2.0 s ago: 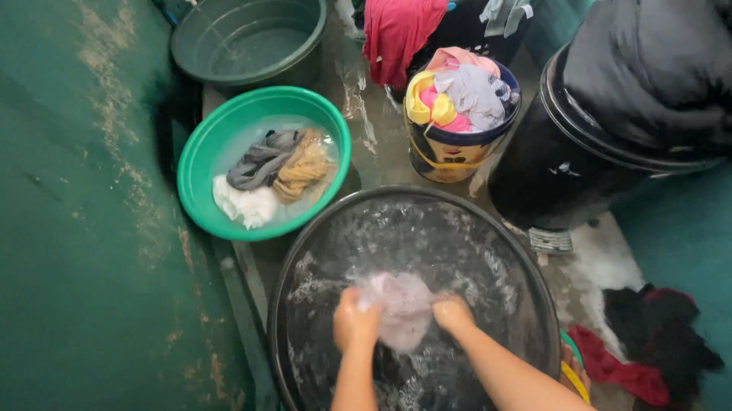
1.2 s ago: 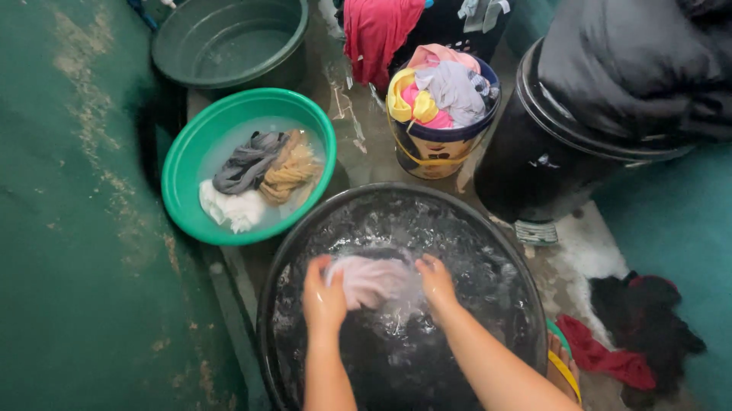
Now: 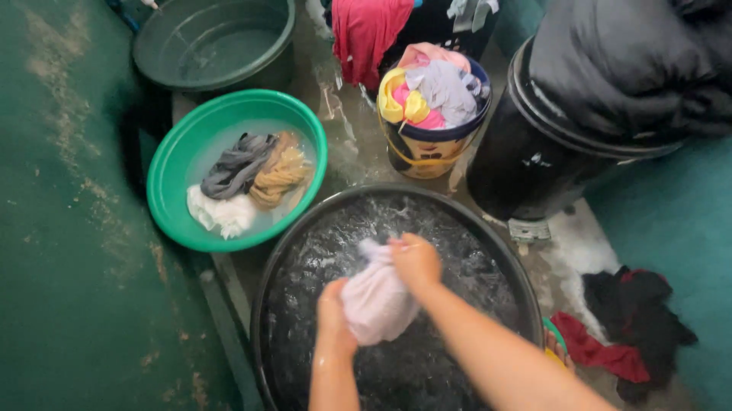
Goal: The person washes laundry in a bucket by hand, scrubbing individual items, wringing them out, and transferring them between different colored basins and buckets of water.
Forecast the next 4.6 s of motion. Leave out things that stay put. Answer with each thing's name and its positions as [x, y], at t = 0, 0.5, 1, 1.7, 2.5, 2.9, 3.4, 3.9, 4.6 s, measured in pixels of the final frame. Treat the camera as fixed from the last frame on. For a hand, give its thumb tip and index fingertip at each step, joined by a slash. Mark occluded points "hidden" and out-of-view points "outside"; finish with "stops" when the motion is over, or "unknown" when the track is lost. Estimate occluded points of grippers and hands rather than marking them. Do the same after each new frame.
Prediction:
pale pink cloth with bright pink spots: [377, 299] [393, 284] [378, 285] [422, 276] [414, 313] [382, 221] [234, 165] [239, 159] [239, 159]
navy bucket with yellow handle: [432, 123] [432, 123] [432, 123] [432, 123] [432, 123] [432, 123] [432, 123] [396, 141] [393, 133]
peach-pink garment: [430, 56] [430, 56] [430, 56] [430, 56] [430, 56] [430, 56] [430, 56] [365, 98] [369, 159]
light gray garment: [444, 90] [444, 90] [444, 90] [444, 90] [444, 90] [444, 90] [444, 90] [403, 123] [412, 179]
left hand: [343, 283]/[361, 281] [361, 272]/[339, 260] [331, 253]/[324, 239] [371, 235]/[373, 223] [425, 242]/[441, 250] [365, 216]/[379, 212] [255, 184]/[258, 185] [325, 136]/[330, 140] [336, 177]/[321, 157]
right hand: [392, 243]/[400, 249] [399, 264]/[395, 266] [399, 240]/[379, 234] [423, 192]/[390, 198] [392, 326]/[421, 312] [387, 257]/[392, 227] [443, 130]/[447, 143] [442, 164]/[438, 154] [448, 204]/[443, 166]

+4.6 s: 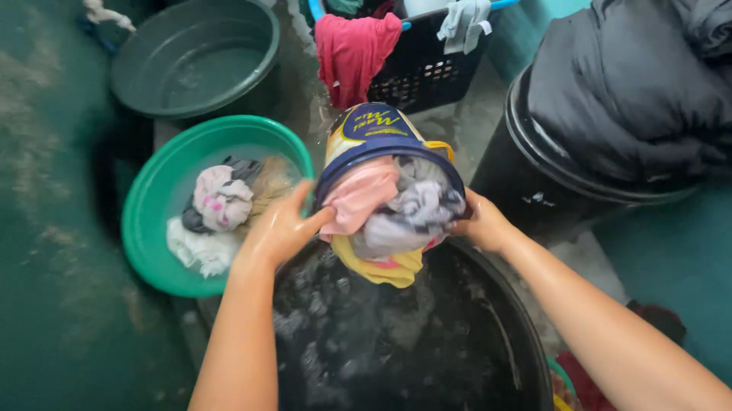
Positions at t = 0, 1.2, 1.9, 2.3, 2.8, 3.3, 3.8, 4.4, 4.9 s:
navy bucket with yellow handle: [387, 160] [394, 157] [391, 158] [388, 154] [383, 143] [382, 169] [374, 167] [370, 169] [406, 165]
lavender garment: hidden hidden hidden hidden hidden [370, 264] [394, 343] stops
pinkish-red garment: hidden hidden hidden hidden hidden [372, 318] [386, 374] stops
yellow garment: hidden hidden [407, 206] [388, 399] stops
peach-pink garment: [360, 192] [351, 317] [351, 407] [351, 407] [351, 407] [351, 407] hidden hidden hidden
light gray garment: [406, 217] [434, 392] stops
white cloth with black spots: hidden hidden hidden hidden hidden hidden hidden [369, 263] [411, 265]
coral garment: hidden hidden hidden hidden hidden hidden hidden [404, 300] [462, 317]
green garment: hidden hidden hidden hidden hidden [335, 254] [388, 303] stops
left hand: [326, 208]/[312, 184] [368, 167]/[366, 151] [366, 166]/[365, 152] [354, 162]/[353, 147] [355, 170]/[354, 154] [348, 164]/[345, 150] [344, 184]/[339, 166] [352, 215]/[341, 189] [354, 185]/[344, 161]
right hand: [444, 231]/[439, 191] [375, 324]/[363, 281] [375, 261]/[350, 217] [370, 245]/[372, 216] [363, 165]/[369, 143] [405, 321]/[376, 282] [349, 173]/[372, 135] [403, 281]/[383, 237] [454, 197]/[469, 161]

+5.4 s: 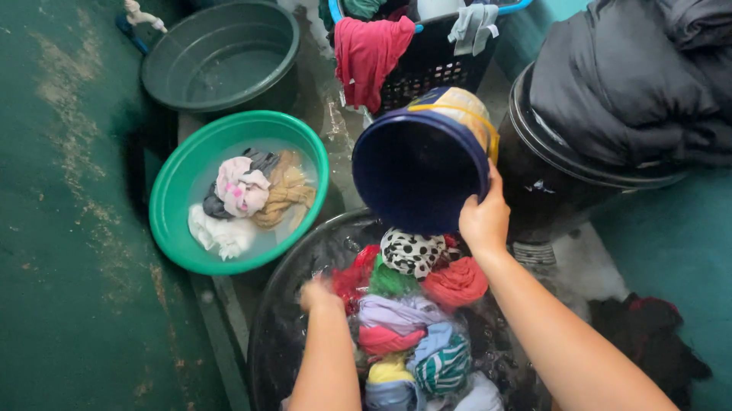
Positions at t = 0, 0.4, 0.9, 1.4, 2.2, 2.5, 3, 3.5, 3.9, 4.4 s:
navy bucket with yellow handle: [426, 160] [416, 168] [418, 147] [400, 93] [396, 108] [392, 98] [402, 101] [432, 119] [407, 109] [415, 121]
left hand: [311, 264]/[324, 260] [324, 204]/[324, 189] [379, 138]/[369, 128] [280, 248]/[290, 245] [338, 217]/[342, 223] [359, 221]/[364, 222] [390, 259]/[395, 248] [356, 233]/[366, 261] [302, 216]/[365, 191] [296, 218]/[354, 193]
right hand: [477, 196]/[490, 159] [471, 193]/[484, 157] [470, 177]/[483, 153] [441, 155]/[445, 137] [459, 151]/[481, 109] [472, 164]/[485, 113] [478, 180]/[493, 132] [480, 180]/[511, 154] [468, 181]/[506, 155] [465, 170]/[490, 138]

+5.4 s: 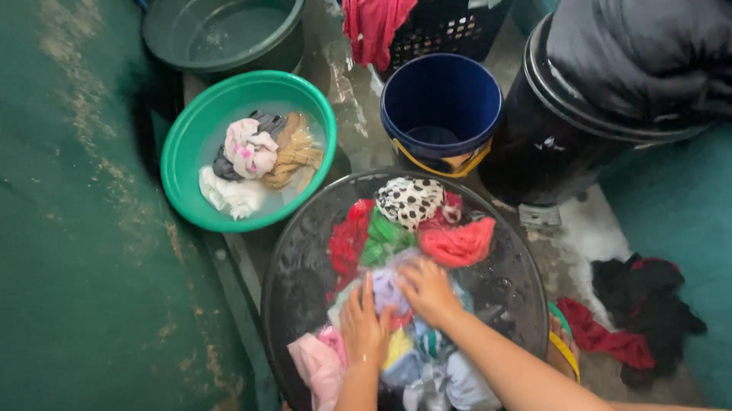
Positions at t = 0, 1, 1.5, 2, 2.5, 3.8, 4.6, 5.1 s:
lavender garment: [387, 288] [394, 253] [370, 273] [362, 304] [414, 287] [469, 258] [436, 298] [429, 291]
pinkish-red garment: [398, 320] [398, 320] [398, 320] [398, 320] hidden [411, 275] [409, 265] [471, 267]
left hand: [392, 309]/[366, 280] [288, 220]/[284, 221] [352, 271]/[337, 249] [347, 277]/[357, 263] [384, 263]/[400, 263] [425, 253]/[426, 230] [428, 296]/[388, 245] [524, 349]/[560, 323]
right hand: [400, 286]/[402, 272] [469, 210]/[470, 205] [385, 272]/[393, 248] [337, 360]/[349, 343] [413, 215]/[419, 213] [444, 289]/[433, 220] [438, 262]/[426, 257] [485, 230]/[429, 232]

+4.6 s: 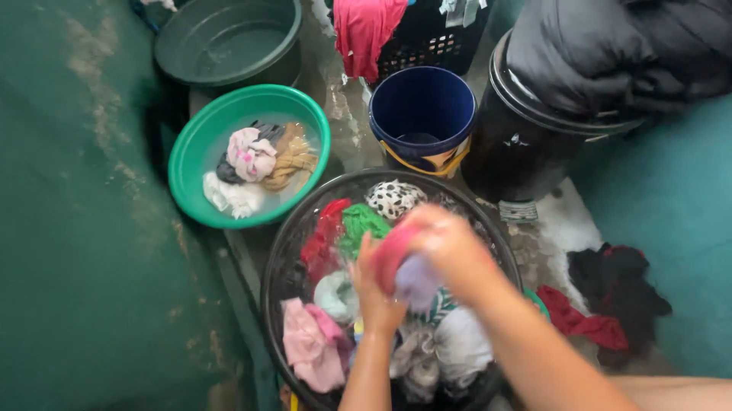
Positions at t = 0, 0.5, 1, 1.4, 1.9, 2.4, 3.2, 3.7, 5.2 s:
lavender garment: [417, 280] [406, 266] [412, 256] [392, 305] [404, 307] [400, 196] [396, 96] [417, 130] [417, 130]
pinkish-red garment: [395, 253] [446, 249] [386, 232] [402, 254] [421, 221] [427, 164] [434, 97] hidden [433, 142]
yellow garment: [359, 328] [359, 328] [359, 328] [359, 328] [359, 328] [359, 328] [359, 328] [359, 328] [378, 295]
light blue garment: [426, 288] [426, 288] [426, 288] [426, 288] [426, 288] [426, 288] [426, 288] hidden [440, 277]
left hand: [412, 282]/[375, 235] [485, 309]/[514, 285] [327, 221]/[383, 200] [417, 196]/[428, 224] [429, 168]/[433, 200] [448, 250]/[436, 262] [331, 171]/[345, 178] [312, 292]/[307, 297] [376, 253]/[375, 248]
right hand: [416, 244]/[406, 241] [456, 215]/[409, 218] [412, 227]/[413, 208] [394, 328]/[398, 314] [380, 318]/[398, 291] [379, 349]/[366, 332] [486, 55]/[453, 70] [412, 311]/[413, 301] [438, 219]/[430, 228]

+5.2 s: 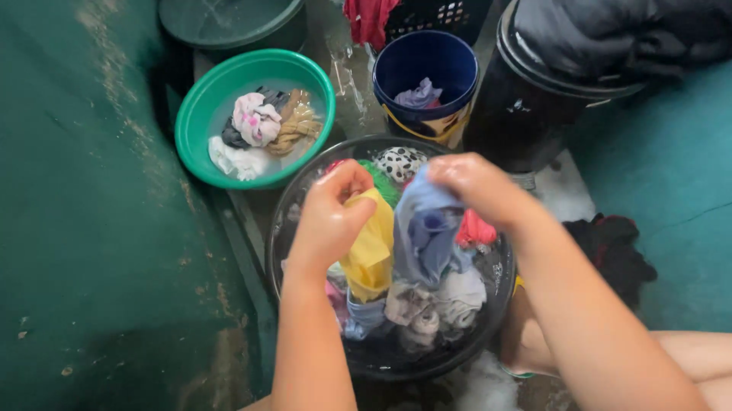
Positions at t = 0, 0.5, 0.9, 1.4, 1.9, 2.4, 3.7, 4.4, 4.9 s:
yellow garment: [368, 245] [369, 260] [382, 250] [392, 227] [433, 196] [463, 173] [390, 179] hidden hidden
light blue garment: [428, 228] [426, 241] [419, 252] [445, 210] [457, 209] [467, 209] [386, 200] hidden hidden
left hand: [367, 203]/[367, 199] [391, 296]/[381, 285] [397, 283]/[387, 266] [398, 175]/[405, 180] [404, 287]/[389, 253] [401, 220]/[387, 184] [385, 145]/[406, 147] [422, 226]/[420, 228] [423, 248]/[421, 246]
right hand: [428, 174]/[420, 185] [398, 294]/[404, 274] [403, 240]/[411, 234] [419, 215]/[411, 169] [402, 280]/[396, 256] [517, 142]/[524, 128] [385, 219]/[374, 184] [369, 322]/[351, 309] [363, 335]/[350, 329]

